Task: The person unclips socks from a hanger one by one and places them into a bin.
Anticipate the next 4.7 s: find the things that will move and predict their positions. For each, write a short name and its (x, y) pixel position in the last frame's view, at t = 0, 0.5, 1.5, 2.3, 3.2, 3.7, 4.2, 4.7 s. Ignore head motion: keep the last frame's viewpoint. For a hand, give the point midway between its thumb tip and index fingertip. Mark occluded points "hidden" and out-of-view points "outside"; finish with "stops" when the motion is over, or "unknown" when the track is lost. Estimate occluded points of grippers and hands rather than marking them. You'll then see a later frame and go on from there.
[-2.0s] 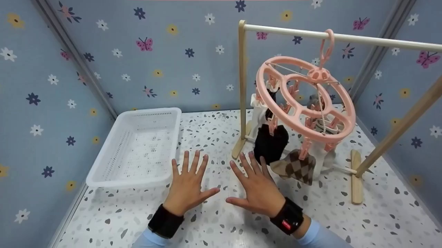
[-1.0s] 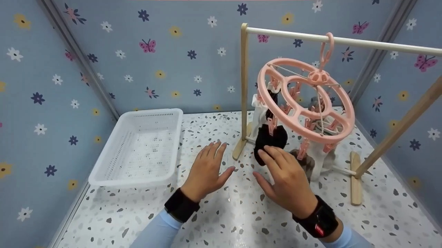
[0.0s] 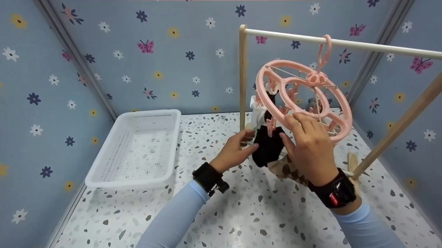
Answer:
black sock: (267, 146) (267, 146) (277, 153) (263, 160) (262, 162) (260, 163) (253, 164) (219, 145)
left hand: (252, 136) (256, 135) (269, 144) (262, 148) (259, 149) (257, 152) (247, 154) (213, 138)
right hand: (280, 122) (291, 118) (289, 140) (267, 123) (264, 124) (268, 123) (273, 122) (275, 125)

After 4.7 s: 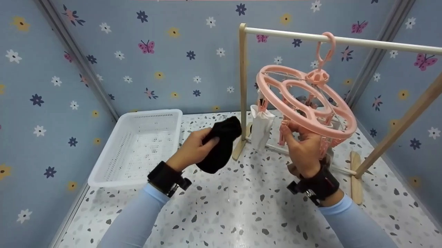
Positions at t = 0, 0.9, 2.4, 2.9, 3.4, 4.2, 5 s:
pink round clip hanger: (307, 101) (306, 100) (306, 101) (306, 101) (307, 101) (312, 102) (317, 105)
black sock: (220, 145) (162, 128) (154, 158) (147, 160) stops
left hand: (214, 137) (157, 117) (142, 145) (165, 112) (214, 94) (262, 86) (269, 102)
right hand: (276, 123) (278, 125) (282, 126) (282, 126) (285, 131) (313, 129) (330, 128)

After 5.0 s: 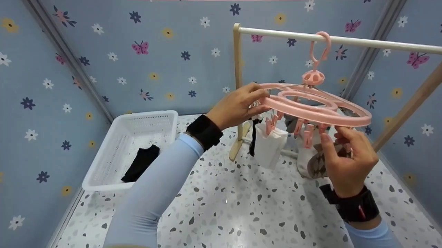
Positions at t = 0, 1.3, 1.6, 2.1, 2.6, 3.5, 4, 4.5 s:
white sock: (269, 145) (269, 145) (269, 145) (269, 145) (269, 145) (269, 145) (269, 145) (278, 155)
left hand: (264, 102) (267, 104) (266, 106) (269, 103) (267, 103) (265, 100) (266, 130) (277, 147)
right hand: (325, 127) (297, 112) (302, 113) (309, 115) (287, 124) (282, 122) stops

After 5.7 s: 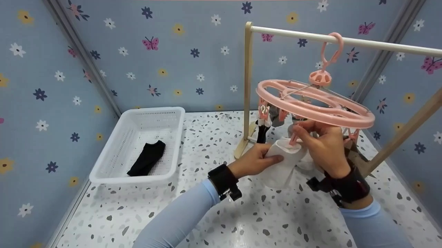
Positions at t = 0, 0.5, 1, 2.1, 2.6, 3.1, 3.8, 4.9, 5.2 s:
white sock: (282, 163) (253, 161) (206, 143) (161, 140) (163, 153) (163, 157) (160, 151) stops
left hand: (278, 154) (251, 151) (205, 134) (159, 128) (157, 137) (151, 150) (166, 113) (253, 87) (263, 90)
right hand: (289, 123) (291, 121) (289, 123) (292, 126) (293, 126) stops

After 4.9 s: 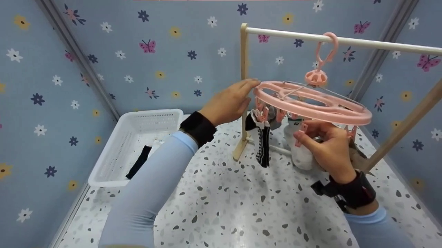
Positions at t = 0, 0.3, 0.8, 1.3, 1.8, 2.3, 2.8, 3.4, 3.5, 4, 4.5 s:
pink round clip hanger: (313, 103) (313, 103) (317, 103) (319, 103) (318, 104) (316, 105) (309, 102) (302, 101) stops
left hand: (250, 88) (260, 90) (256, 96) (258, 100) (264, 108) (269, 110) (262, 104) (268, 110) (266, 111) stops
right hand: (294, 128) (292, 129) (297, 127) (289, 118) (290, 109) (301, 119) (316, 113) (323, 110) (323, 107) (327, 118) (292, 127)

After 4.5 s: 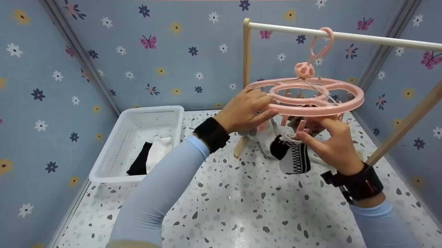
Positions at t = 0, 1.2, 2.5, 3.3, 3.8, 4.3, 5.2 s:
pink round clip hanger: (305, 97) (314, 98) stops
black and white patterned sock: (292, 154) (292, 154) (294, 162) (288, 166) (285, 168) (274, 169) (215, 145)
left hand: (266, 109) (266, 109) (280, 152) (279, 153) (276, 156) (267, 156) (205, 131)
right hand: (294, 123) (291, 132) (292, 134) (294, 133) (294, 132) (292, 134) (295, 130)

